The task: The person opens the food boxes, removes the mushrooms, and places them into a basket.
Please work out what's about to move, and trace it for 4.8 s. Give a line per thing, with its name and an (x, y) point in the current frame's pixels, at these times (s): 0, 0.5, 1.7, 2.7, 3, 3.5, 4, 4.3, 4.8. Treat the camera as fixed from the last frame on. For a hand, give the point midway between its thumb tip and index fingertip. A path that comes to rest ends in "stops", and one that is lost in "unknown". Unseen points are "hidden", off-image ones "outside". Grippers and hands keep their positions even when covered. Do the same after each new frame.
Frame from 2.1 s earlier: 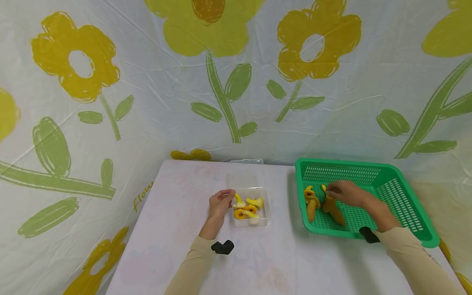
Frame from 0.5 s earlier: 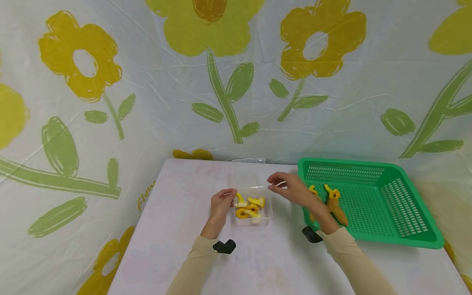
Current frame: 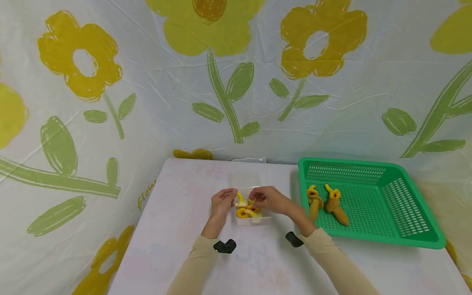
yellow mushroom: (255, 216) (251, 214) (269, 199) (311, 182) (318, 181) (323, 185) stops
right hand: (259, 203) (255, 213) (277, 192) (322, 175) (329, 174) (332, 178) (327, 182) (326, 181) (323, 177)

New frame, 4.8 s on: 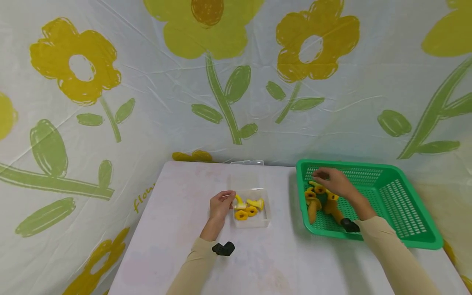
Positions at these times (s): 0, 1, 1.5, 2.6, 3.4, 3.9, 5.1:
yellow mushroom: (240, 203) (240, 203) (240, 203) (238, 202) (254, 197) (279, 188) (323, 200)
right hand: (321, 178) (286, 183) (261, 193) (247, 201) (263, 190) (287, 181) (331, 192)

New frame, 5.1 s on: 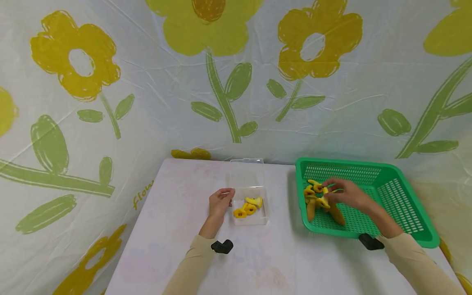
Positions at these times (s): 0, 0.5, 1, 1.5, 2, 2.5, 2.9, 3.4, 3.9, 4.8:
yellow mushroom: (323, 199) (323, 214) stops
yellow mushroom: (250, 209) (250, 209) (250, 209) (250, 209) (250, 209) (250, 209) (250, 209) (249, 208) (249, 207) (272, 192)
right hand: (331, 191) (331, 208) (329, 206) (319, 191) (298, 185) (277, 187) (263, 196) (255, 208) (258, 204) (282, 190)

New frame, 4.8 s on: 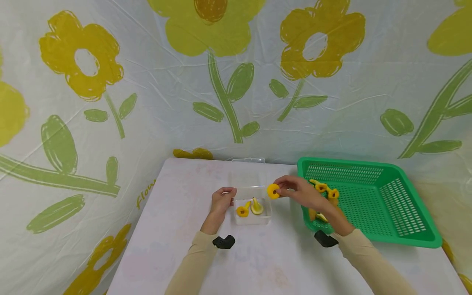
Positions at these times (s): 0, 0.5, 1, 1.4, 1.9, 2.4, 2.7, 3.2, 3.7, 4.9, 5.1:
yellow mushroom: (274, 191) (295, 181) (315, 175) (322, 178) (325, 186) (321, 192) stops
right hand: (283, 189) (305, 180) (325, 174) (334, 178) (333, 186) (332, 197) (327, 191) (315, 185) (295, 185) (258, 204) (255, 205)

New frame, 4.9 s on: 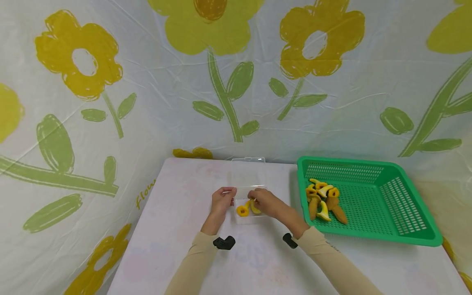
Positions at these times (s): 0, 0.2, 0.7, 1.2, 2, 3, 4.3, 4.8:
yellow mushroom: (255, 207) (254, 208) (256, 205) (267, 196) (301, 181) (340, 183) (346, 202) (346, 202)
right hand: (258, 204) (255, 205) (260, 198) (275, 188) (312, 174) (350, 176) unknown

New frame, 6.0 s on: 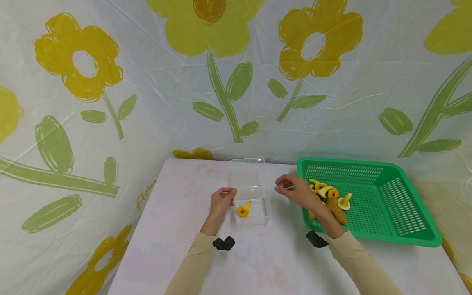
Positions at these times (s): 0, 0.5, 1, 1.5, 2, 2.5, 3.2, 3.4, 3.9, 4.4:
yellow mushroom: (243, 211) (243, 211) (243, 211) (243, 210) (251, 206) (264, 197) (293, 184) (301, 180) (319, 177) (334, 179)
right hand: (284, 186) (263, 197) (250, 207) (249, 208) (259, 204) (273, 194) (302, 181) (310, 178) (330, 175) (343, 177)

